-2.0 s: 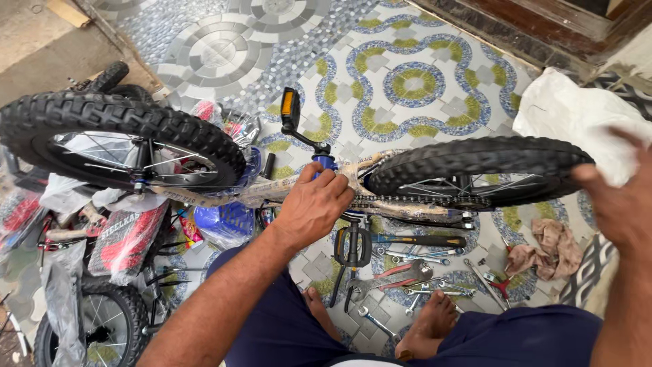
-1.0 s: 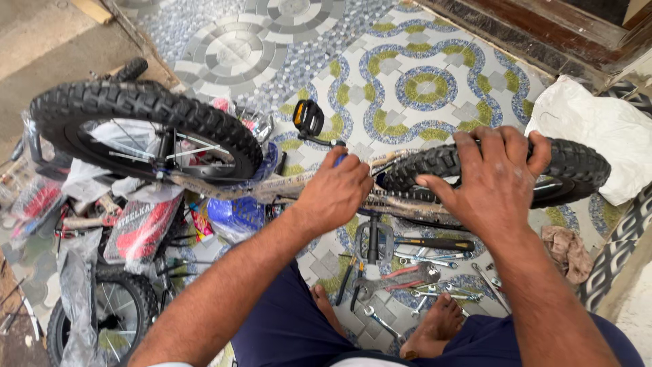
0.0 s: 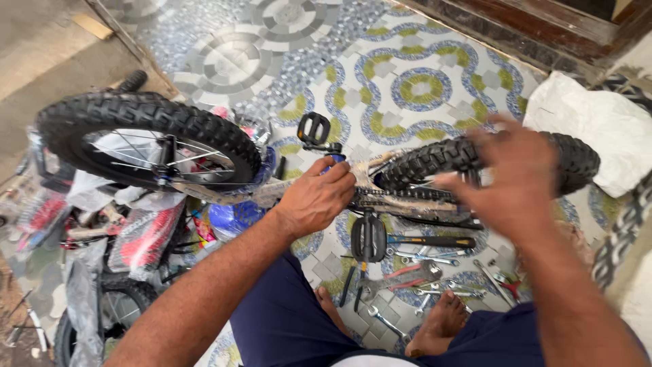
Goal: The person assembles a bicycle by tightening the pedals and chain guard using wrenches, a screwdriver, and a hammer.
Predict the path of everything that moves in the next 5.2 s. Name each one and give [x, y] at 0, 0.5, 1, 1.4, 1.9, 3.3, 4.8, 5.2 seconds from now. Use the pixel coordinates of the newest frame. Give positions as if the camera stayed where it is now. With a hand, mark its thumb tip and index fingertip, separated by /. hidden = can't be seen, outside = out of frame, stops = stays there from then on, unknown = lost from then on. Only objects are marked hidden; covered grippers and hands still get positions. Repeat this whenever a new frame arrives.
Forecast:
small blue bicycle with wrapped frame: [334, 186] [332, 174] [342, 177] [329, 179] [301, 176] [298, 176] [304, 175] [311, 175]
left hand: [343, 201]/[342, 192] [338, 193]/[341, 182] [376, 240]/[360, 221] [375, 254]/[355, 240] [346, 246]/[324, 233] [166, 60]/[112, 65] [305, 193]/[315, 192] [241, 223]/[260, 212]
right hand: [434, 191]/[471, 139] [398, 293]/[410, 267] [412, 322]/[422, 311] [600, 319]/[621, 324] [468, 334]/[472, 336] [530, 204]/[548, 195] [514, 209]/[548, 183] [522, 227]/[546, 204]

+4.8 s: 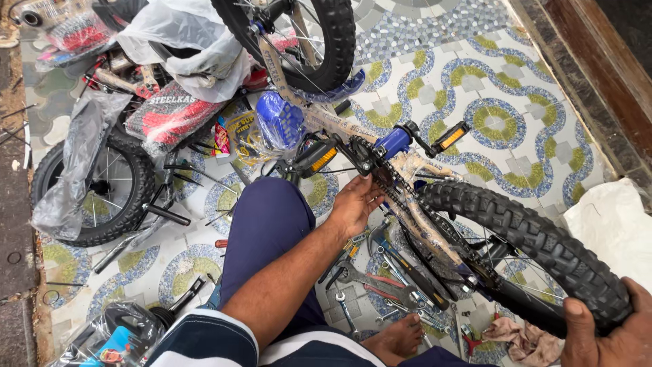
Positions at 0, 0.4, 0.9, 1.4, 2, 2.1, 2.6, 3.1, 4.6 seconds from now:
left hand: [368, 176]/[375, 179] [303, 171]/[322, 170] [334, 170]/[328, 150] [375, 234]/[362, 204] [325, 176]/[324, 167] [319, 165]/[314, 153] [338, 192]/[335, 177] [379, 238]/[363, 218] [359, 193]/[341, 157]
right hand: [571, 304]/[616, 299] [561, 321]/[593, 313] [474, 301]/[469, 301] [470, 295]/[463, 296] [471, 284]/[465, 299] stops

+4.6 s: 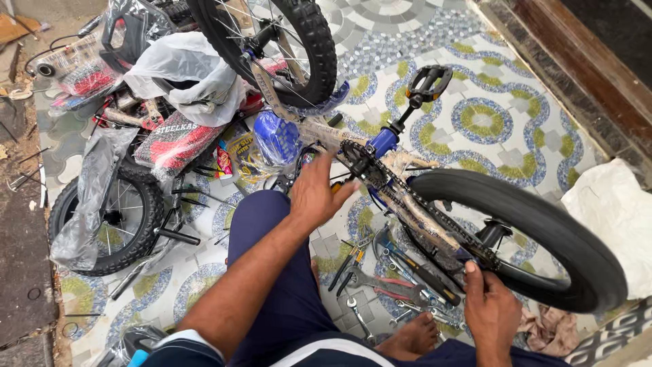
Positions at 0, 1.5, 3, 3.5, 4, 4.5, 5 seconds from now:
small blue bicycle with wrapped frame: [371, 158] [382, 155] [380, 165] [374, 166] [392, 171] stops
red-handled screwdriver: [240, 236] [240, 236] [240, 236] [240, 236] [240, 236] [248, 260] [252, 127]
left hand: [354, 190]/[333, 157] [389, 172]/[396, 165] [387, 180]/[386, 175] [371, 184]/[380, 158] [241, 236]/[235, 241] [250, 282]/[248, 283] [203, 231]/[202, 211]
right hand: [469, 264]/[468, 278] [433, 225]/[458, 209] [448, 208]/[509, 188] [471, 232]/[516, 217] [408, 347]/[411, 322] [410, 352]/[409, 321] [330, 290]/[332, 250]

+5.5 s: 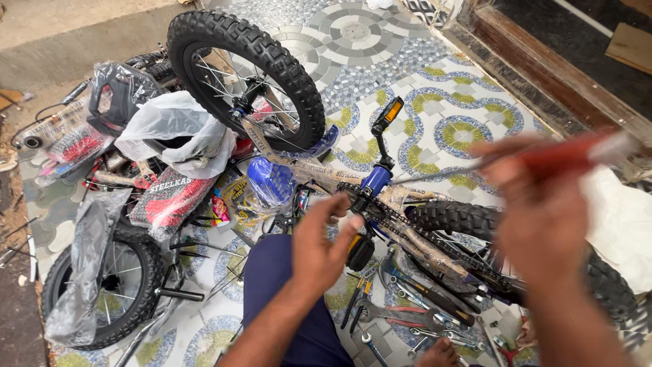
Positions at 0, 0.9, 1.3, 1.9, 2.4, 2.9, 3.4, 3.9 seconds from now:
red-handled screwdriver: [504, 163] [466, 138] [472, 155] [467, 175] [473, 171] [469, 170] [457, 166] [455, 153]
left hand: [362, 216]/[346, 191] [372, 252]/[352, 223] [377, 250]/[372, 237] [380, 224]/[355, 197] [517, 171]/[513, 166] [518, 156]/[503, 169] [509, 163]/[486, 171] [507, 150]/[490, 154]
right hand: [484, 173]/[492, 166] [483, 121]/[480, 107] [493, 142]/[501, 122] [483, 171]/[499, 155] [533, 270]/[570, 237] [501, 251]/[537, 232] [524, 262]/[546, 230] [500, 252]/[528, 225]

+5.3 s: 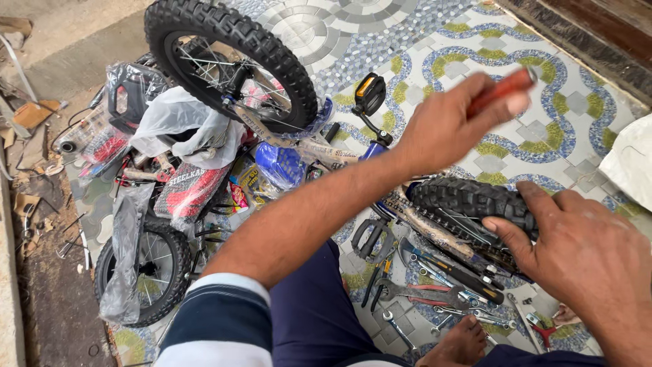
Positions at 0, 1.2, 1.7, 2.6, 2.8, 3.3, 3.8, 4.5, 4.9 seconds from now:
red-handled screwdriver: [464, 112] [448, 122] [454, 122] [446, 114] [446, 121] [448, 129] [446, 128] [447, 124] [438, 116]
left hand: [516, 107]/[488, 109] [489, 118]/[499, 105] [481, 95]/[487, 116] [351, 171]/[358, 157] [355, 172]/[361, 163] [359, 166]/[360, 161] [360, 164]/[361, 161] [363, 158]/[342, 169] [405, 139]/[398, 114]
right hand: [492, 225]/[532, 187] [516, 237]/[556, 199] [499, 238]/[548, 199] [486, 101]/[513, 75] [478, 91]/[496, 76] [479, 102]/[489, 99] [476, 105]/[490, 99] [479, 101]/[492, 92] [478, 77]/[494, 57]

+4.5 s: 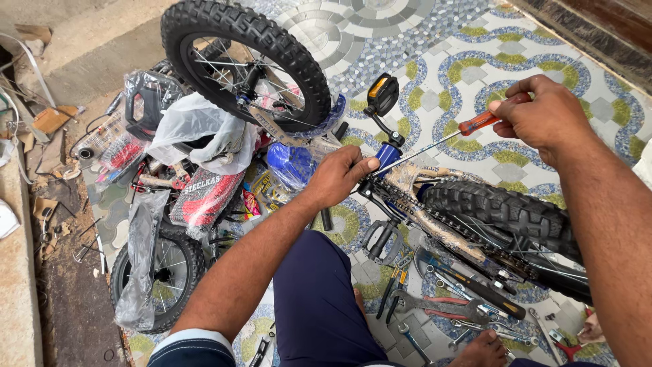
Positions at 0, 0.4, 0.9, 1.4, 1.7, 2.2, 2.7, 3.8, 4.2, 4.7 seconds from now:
small blue bicycle with wrapped frame: [378, 172] [375, 178] [372, 174] [379, 176] [374, 174] [370, 180] [365, 176] [373, 180] [373, 175] [372, 172]
red-handled screwdriver: [461, 129] [452, 122] [458, 117] [400, 109] [356, 82] [328, 87] [327, 77] hidden hidden hidden
left hand: [374, 163]/[353, 173] [419, 145]/[411, 119] [500, 113]/[489, 122] [404, 96]/[416, 119] [345, 66]/[370, 87] [307, 46]/[337, 70] [319, 40]/[344, 51] [303, 206]/[303, 199] [344, 174]/[346, 163] [337, 180]/[336, 171]
right hand: [494, 106]/[508, 98] [495, 82]/[512, 62] [544, 271]/[603, 245] [498, 248]/[573, 236] [453, 216]/[506, 193] [435, 212]/[477, 186] [452, 228]/[485, 192] [415, 253]/[424, 233] [416, 225]/[422, 212] [402, 211]/[410, 204]

